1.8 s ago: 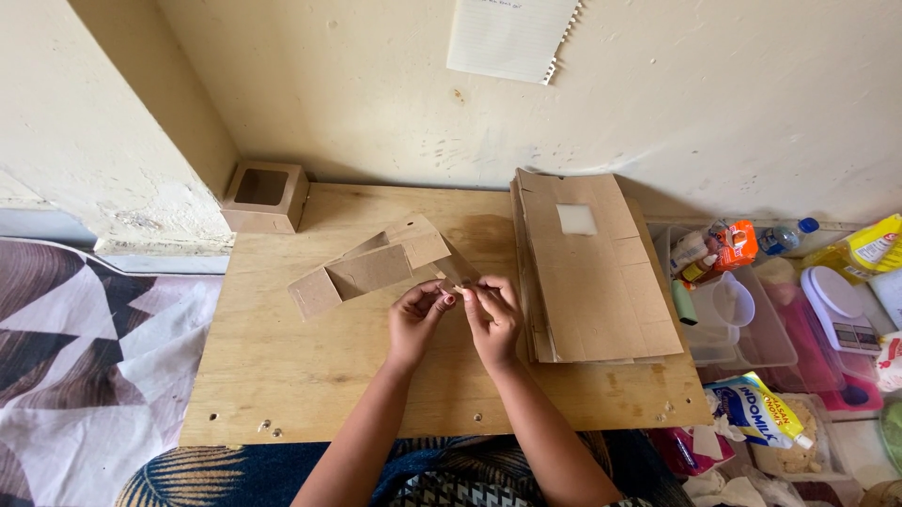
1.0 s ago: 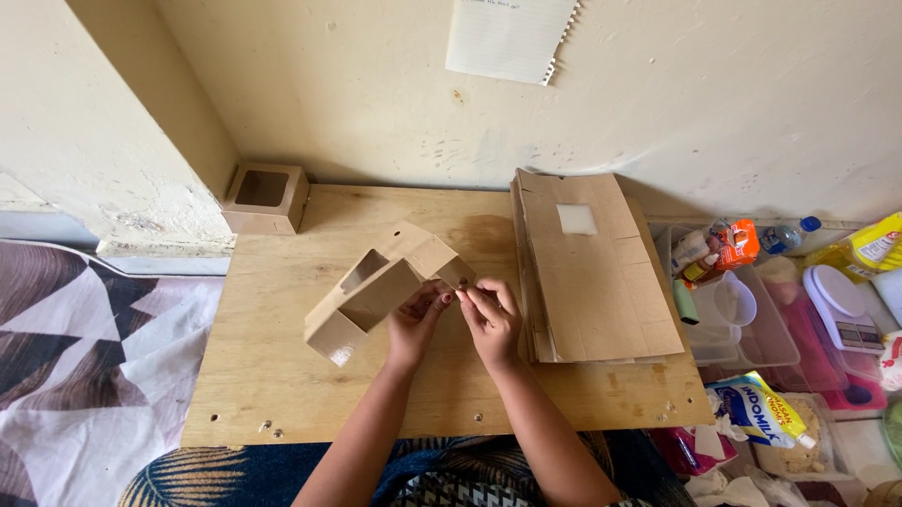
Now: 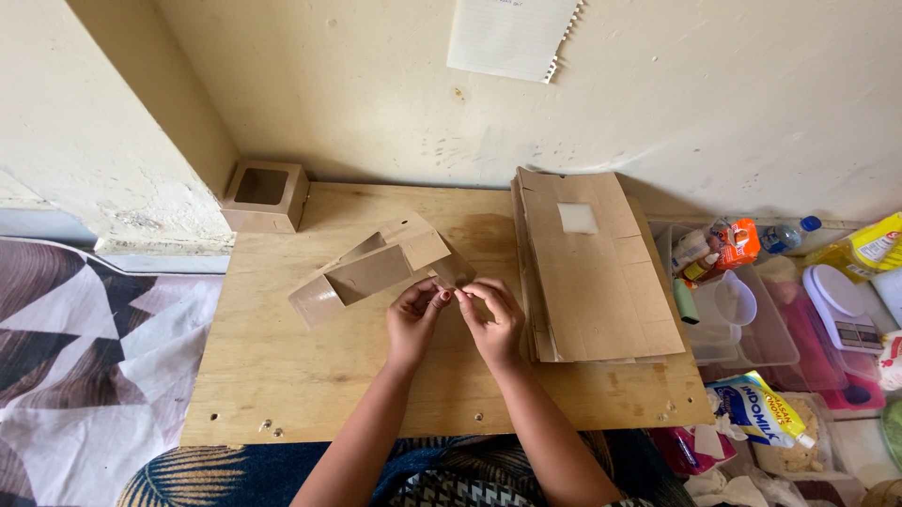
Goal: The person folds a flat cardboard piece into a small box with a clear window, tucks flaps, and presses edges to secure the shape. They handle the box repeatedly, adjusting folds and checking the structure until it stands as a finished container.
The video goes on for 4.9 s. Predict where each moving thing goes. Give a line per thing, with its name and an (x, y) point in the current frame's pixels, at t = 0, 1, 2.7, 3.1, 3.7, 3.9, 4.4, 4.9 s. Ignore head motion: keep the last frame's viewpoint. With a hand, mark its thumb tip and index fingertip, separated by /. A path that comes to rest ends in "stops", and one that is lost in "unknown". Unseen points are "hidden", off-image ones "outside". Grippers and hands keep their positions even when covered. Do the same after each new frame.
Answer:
brown cardboard box with clear window: (381, 265) (390, 277) (370, 298) (378, 334) (406, 323) (403, 320) (388, 269) (388, 267)
left hand: (447, 294)/(442, 281) (436, 291)/(440, 283) (453, 280)/(446, 310) (419, 322)/(431, 301) (462, 318)/(457, 289) (477, 314)/(456, 318) (423, 282)/(410, 273) (439, 278)/(437, 298)
right hand: (457, 291)/(462, 284) (456, 291)/(461, 292) (450, 301)/(453, 300) (461, 293)/(462, 291) (482, 293)/(484, 312) (471, 318)/(483, 312) (484, 292)/(480, 311) (458, 295)/(473, 274)

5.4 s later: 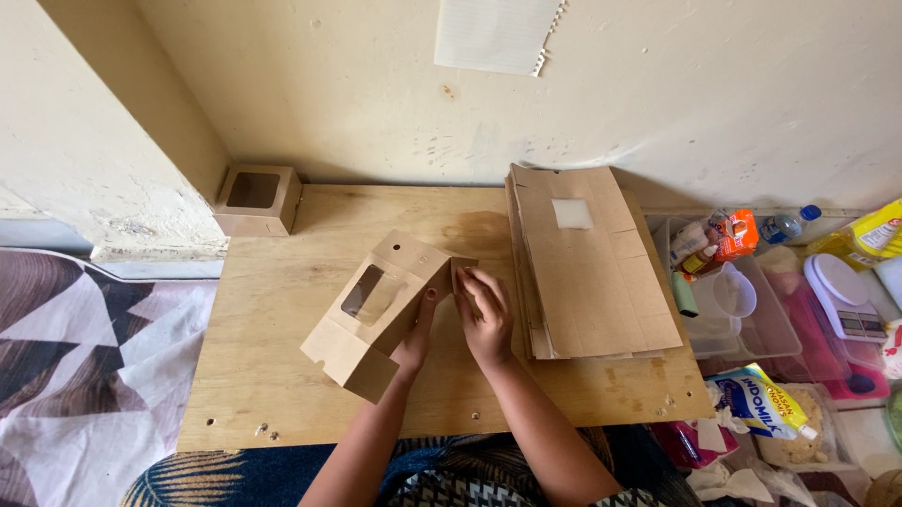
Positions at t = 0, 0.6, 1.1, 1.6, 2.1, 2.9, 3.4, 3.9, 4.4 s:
brown cardboard box with clear window: (389, 299) (394, 312) (391, 305) (386, 303) (389, 306) (393, 313) (387, 315) stops
left hand: (427, 291)/(407, 278) (433, 285)/(425, 284) (404, 294)/(416, 293) (439, 290)/(432, 293) (447, 292)/(437, 294) (431, 287)/(423, 302) (415, 291)/(422, 288) (420, 294)/(424, 293) (433, 351)/(432, 311)
right hand: (457, 288)/(458, 271) (446, 294)/(450, 278) (455, 287)/(453, 281) (455, 290)/(454, 293) (454, 289)/(455, 297) (446, 294)/(456, 291) (445, 298)/(453, 299) (443, 302)/(449, 302) (442, 305)/(447, 305)

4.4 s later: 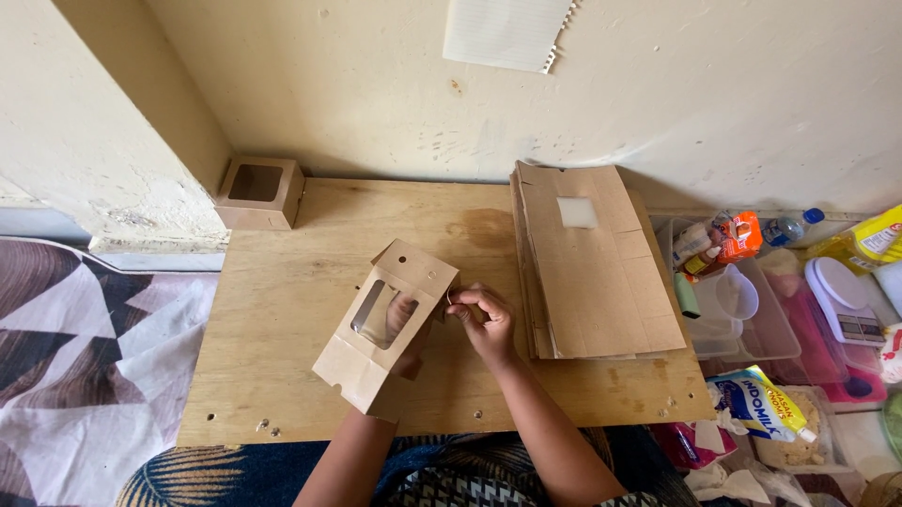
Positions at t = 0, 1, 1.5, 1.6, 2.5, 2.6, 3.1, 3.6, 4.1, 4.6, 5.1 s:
brown cardboard box with clear window: (392, 317) (406, 330) (437, 332) (445, 332) (441, 317) (435, 314) (397, 254) (415, 270) (412, 277) stops
left hand: (436, 349)/(435, 309) (417, 299)/(435, 286) (418, 307)/(442, 281) (418, 311)/(443, 282) (411, 287)/(419, 288) (411, 283)/(418, 285) (423, 276)/(422, 276) (454, 290)/(447, 292) (439, 286)/(443, 285) (434, 283)/(430, 272) (436, 287)/(434, 277)
right hand: (448, 304)/(452, 304) (446, 306)/(463, 293) (472, 291)/(478, 269) (475, 290)/(481, 267) (480, 287)/(477, 266) (483, 281)/(468, 261) (477, 289)/(483, 270) (456, 286)/(475, 258) (451, 284)/(457, 264) (455, 279)/(449, 273) (458, 278)/(448, 275)

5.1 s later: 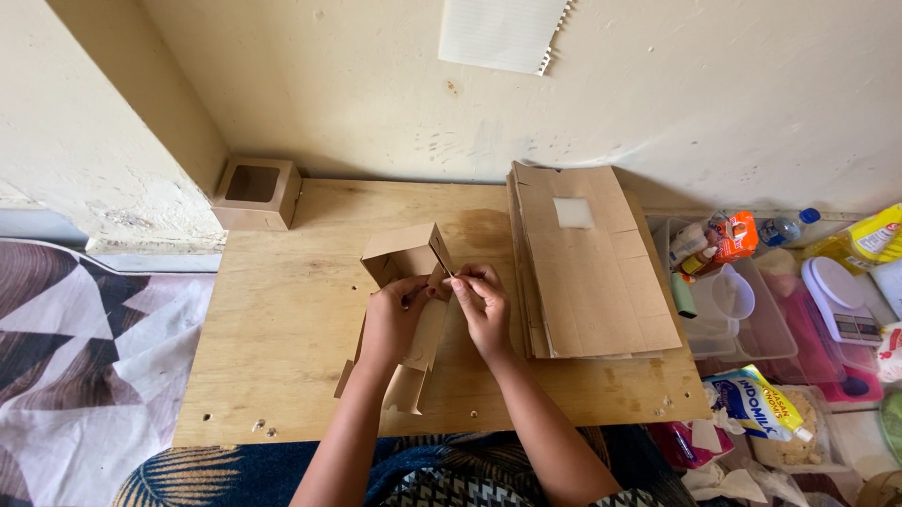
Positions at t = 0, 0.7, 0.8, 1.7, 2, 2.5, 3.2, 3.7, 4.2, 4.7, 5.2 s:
brown cardboard box with clear window: (411, 284) (414, 285) (413, 285) (399, 280) (397, 279) (411, 287) (392, 285) (394, 286) (396, 270) (392, 260) (384, 269)
left hand: (434, 291)/(431, 280) (432, 289)/(433, 279) (432, 290)/(433, 280) (428, 287)/(429, 278) (431, 292)/(433, 283) (423, 278)/(430, 292) (429, 298)/(418, 308) (441, 299)/(442, 291) (428, 285)/(432, 283) (438, 279)/(433, 290) (421, 277)/(421, 296)
right hand: (455, 281)/(446, 279) (457, 280)/(450, 279) (457, 280)/(451, 280) (443, 290)/(448, 283) (443, 289)/(446, 285) (450, 287)/(454, 286) (441, 298)/(444, 297) (435, 305)/(444, 303) (446, 292)/(440, 286) (444, 311)/(446, 284) (445, 307)/(456, 278)

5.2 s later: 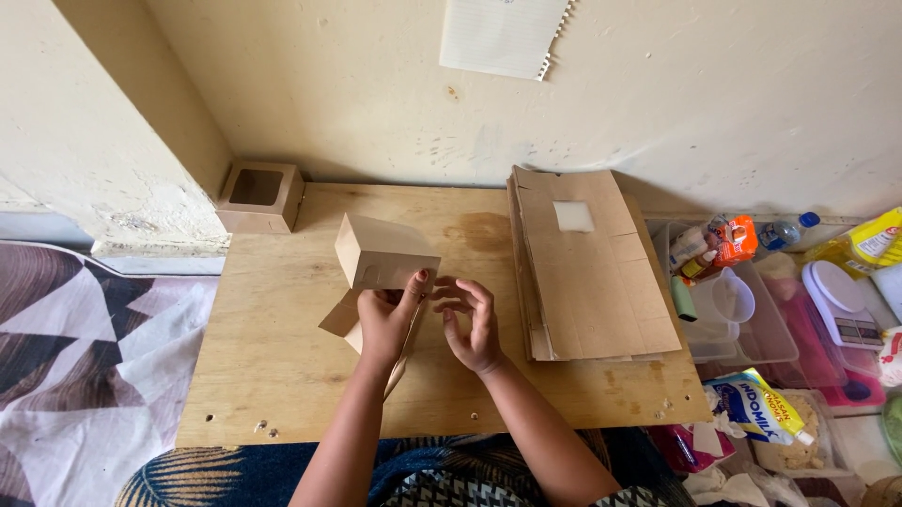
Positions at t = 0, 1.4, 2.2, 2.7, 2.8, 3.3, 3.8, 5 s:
brown cardboard box with clear window: (385, 272) (382, 302) (392, 286) (393, 281) (394, 287) (403, 296) (408, 286) (419, 271)
left hand: (422, 280)/(421, 299) (398, 284)/(373, 255) (361, 295)/(380, 281) (369, 289)/(384, 278) (369, 314)/(379, 302) (360, 324)/(385, 298) (399, 285)/(415, 277) (430, 285)/(437, 262)
right hand: (446, 310)/(456, 282) (401, 374)/(433, 284) (431, 300)/(451, 256) (428, 307)/(450, 276) (439, 305)/(452, 281) (453, 314)/(455, 288) (454, 302)/(447, 259) (433, 310)/(453, 271)

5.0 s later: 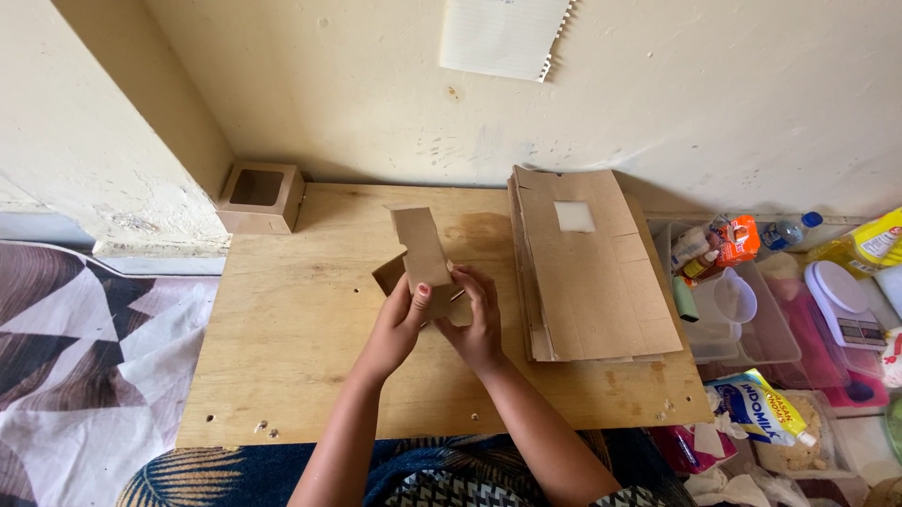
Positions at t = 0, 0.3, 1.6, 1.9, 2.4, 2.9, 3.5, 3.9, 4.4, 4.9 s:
brown cardboard box with clear window: (420, 269) (418, 276) (410, 275) (411, 274) (416, 282) (416, 281) (420, 280) (420, 280) (413, 284) (417, 288)
left hand: (431, 283)/(438, 260) (433, 293)/(400, 303) (406, 273)/(398, 279) (426, 287)/(429, 282) (447, 295)/(442, 296) (443, 297)/(441, 295) (443, 298)/(437, 295) (443, 299)/(439, 298) (438, 300)/(433, 299) (444, 304)/(436, 308)
right hand: (435, 308)/(455, 269) (430, 311)/(446, 269) (441, 303)/(441, 271) (442, 302)/(454, 266) (446, 300)/(461, 272) (452, 299)/(455, 284) (456, 297)/(458, 293) (454, 292)/(457, 300) (451, 304)/(460, 293) (458, 304)/(464, 306)

